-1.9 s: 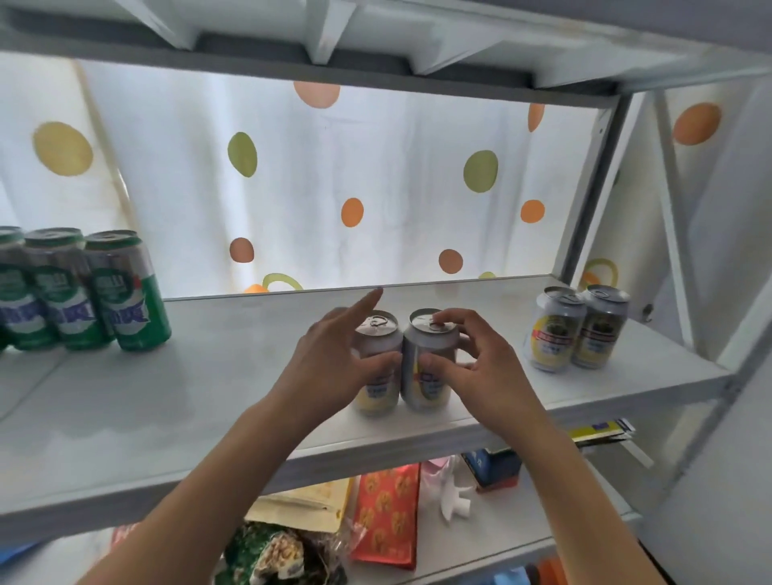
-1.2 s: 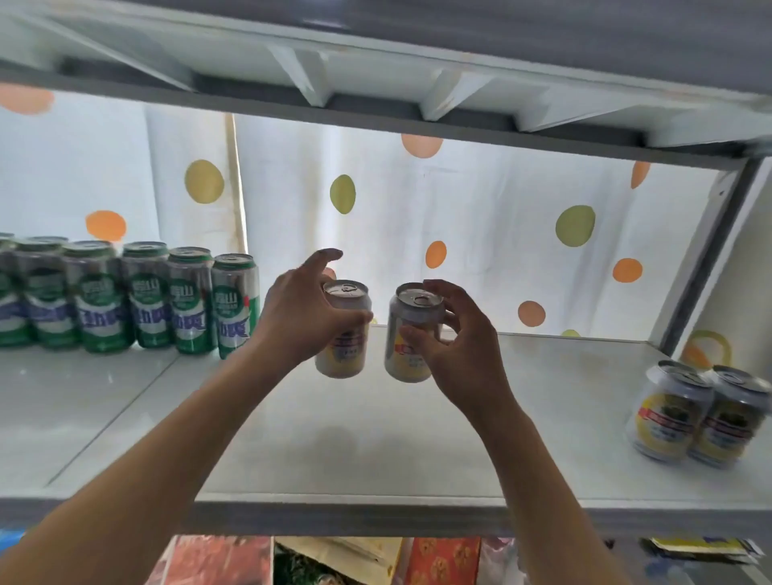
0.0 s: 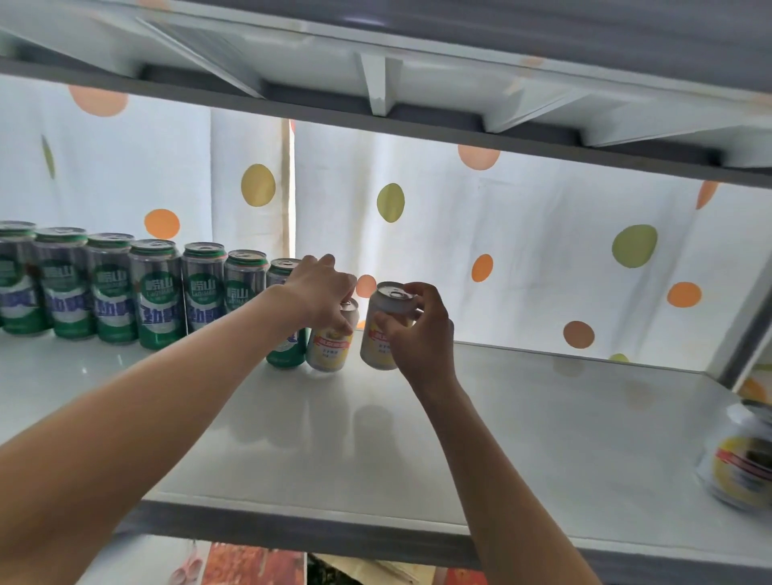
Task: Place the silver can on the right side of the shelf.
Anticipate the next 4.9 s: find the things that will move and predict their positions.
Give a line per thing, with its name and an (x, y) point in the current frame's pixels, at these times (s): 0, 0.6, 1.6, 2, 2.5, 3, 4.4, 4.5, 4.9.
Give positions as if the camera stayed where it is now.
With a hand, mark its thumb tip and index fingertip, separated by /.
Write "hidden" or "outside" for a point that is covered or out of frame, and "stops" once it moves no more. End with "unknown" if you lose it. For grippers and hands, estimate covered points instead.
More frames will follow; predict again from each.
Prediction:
silver can with yellow label: (387, 326) (377, 333) (358, 342) stops
silver can with yellow label: (739, 455) (739, 455) (739, 455) (739, 455) (739, 455) (739, 456) (420, 327) (415, 328) (405, 351)
silver can with yellow label: outside outside outside outside outside outside (503, 347) (500, 346) (486, 342)
left hand: (356, 328)/(345, 297) (343, 326)/(339, 297) (386, 352)/(391, 305) (694, 415)/(686, 353) outside outside (445, 314)/(438, 301) (441, 312)/(436, 301) (434, 332)/(421, 320)
right hand: (380, 314)/(402, 290) (368, 323)/(387, 297) (428, 364)/(446, 314) (739, 406)/(767, 352) outside outside (499, 340)/(518, 324) (494, 339)/(513, 322) (479, 334)/(497, 320)

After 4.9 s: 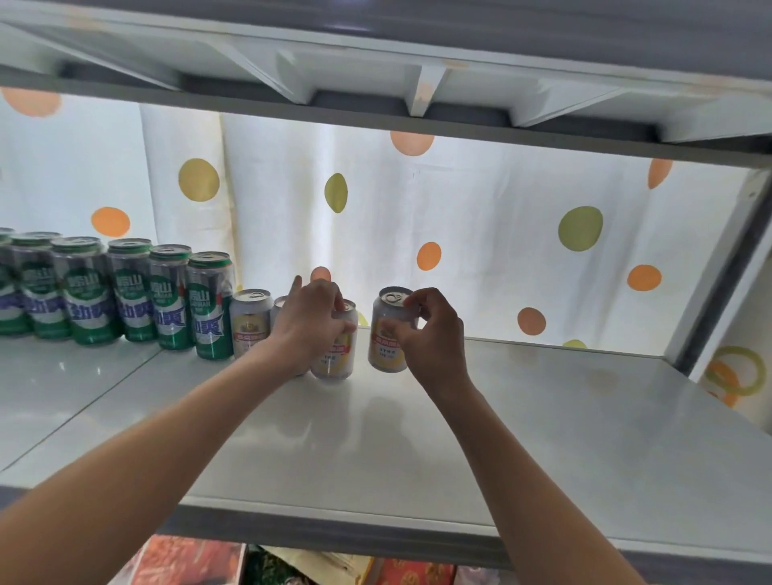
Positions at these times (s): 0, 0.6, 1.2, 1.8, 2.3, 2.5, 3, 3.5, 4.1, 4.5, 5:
silver can with yellow label: (391, 329) (379, 337) (377, 346) stops
left hand: (351, 321)/(339, 309) (350, 332)/(333, 318) (342, 348)/(345, 313) (95, 396)/(99, 321) unknown
right hand: (387, 322)/(405, 307) (375, 329)/(391, 314) (373, 332)/(383, 323) (149, 394)/(151, 321) unknown

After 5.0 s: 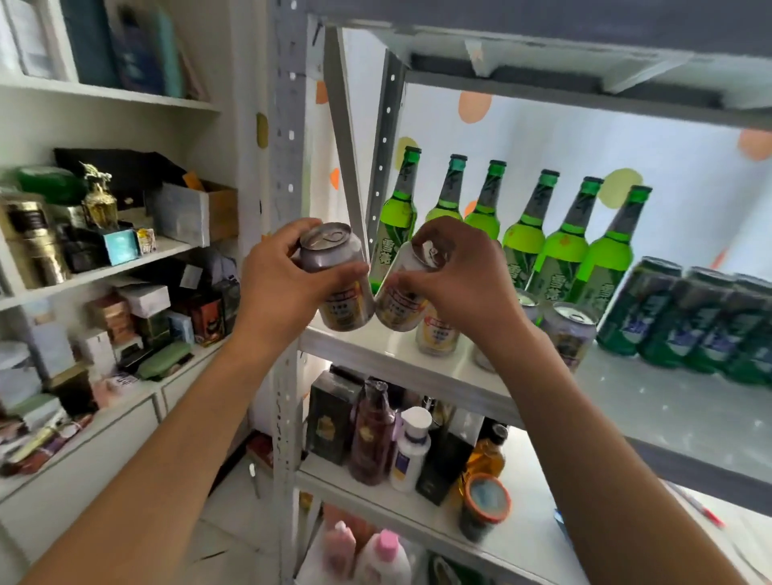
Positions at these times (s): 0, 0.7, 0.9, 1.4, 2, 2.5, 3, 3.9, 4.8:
silver can with yellow label: (337, 277) outside outside outside outside outside outside outside outside
silver can with yellow label: (408, 287) outside outside outside outside outside outside outside outside
left hand: (368, 264)/(337, 227) outside outside outside outside outside outside outside outside
right hand: (390, 276)/(412, 246) outside outside unknown

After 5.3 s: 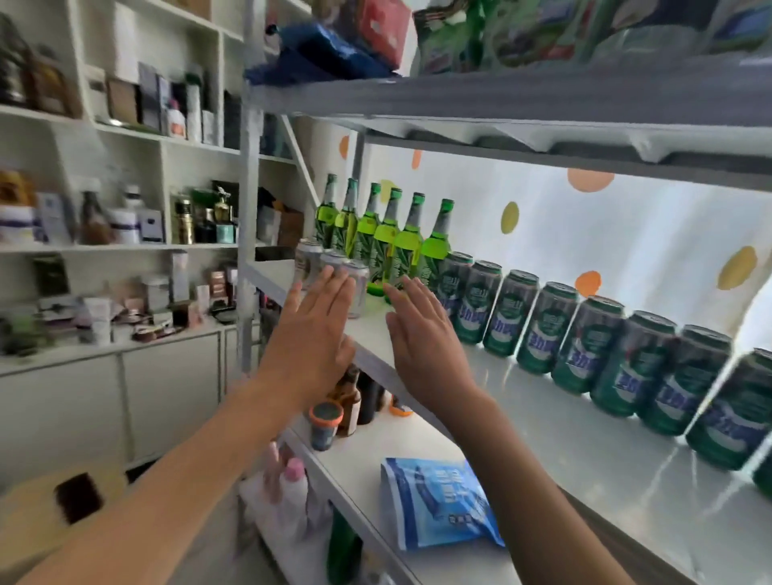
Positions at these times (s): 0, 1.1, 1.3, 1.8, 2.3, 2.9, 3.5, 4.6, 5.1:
silver can with yellow label: (309, 262) (301, 258) (302, 260) (296, 257) (267, 219) (391, 244) outside hidden hidden
silver can with yellow label: (332, 269) (319, 266) (319, 265) (311, 265) (301, 233) (484, 310) hidden hidden hidden
left hand: (353, 333)/(352, 270) (311, 246)/(315, 232) (314, 248)/(319, 231) (310, 256)/(308, 239) (283, 217)/(282, 202) (419, 245)/(420, 216) outside unknown
right hand: (391, 313)/(386, 283) (316, 248)/(331, 243) (309, 253)/(330, 250) (309, 259)/(320, 245) (300, 236)/(317, 211) (461, 306)/(520, 268) unknown

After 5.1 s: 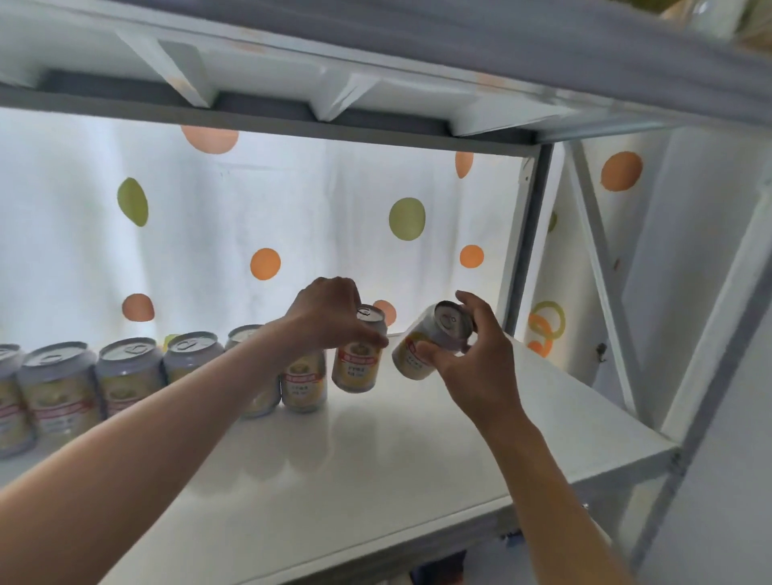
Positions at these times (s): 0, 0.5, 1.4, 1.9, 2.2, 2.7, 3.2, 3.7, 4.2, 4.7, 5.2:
silver can with yellow label: (359, 349) (351, 359) (355, 367) (352, 362) stops
silver can with yellow label: (431, 341) (411, 338) (392, 358) stops
left hand: (388, 341)/(354, 323) (371, 354)/(336, 328) (369, 366)/(359, 298) (255, 374)/(235, 290) outside unknown
right hand: (415, 344)/(453, 293) (400, 343)/(415, 292) (386, 353)/(386, 311) (262, 354)/(266, 281) outside unknown

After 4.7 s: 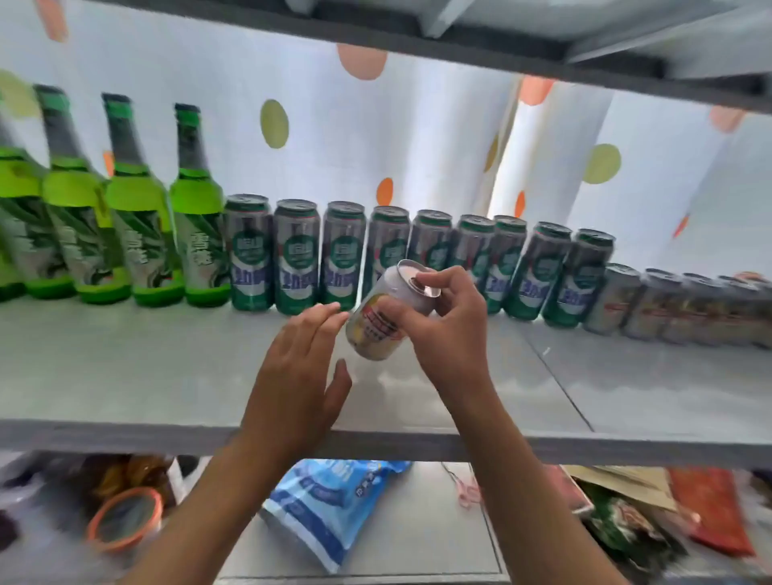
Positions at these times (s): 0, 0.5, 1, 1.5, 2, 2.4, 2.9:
silver can with yellow label: (391, 311) outside outside outside outside outside outside
left hand: (339, 362)/(341, 314) (747, 395)/(744, 346) outside outside outside outside outside
right hand: (380, 298)/(414, 287) outside outside outside outside outside outside

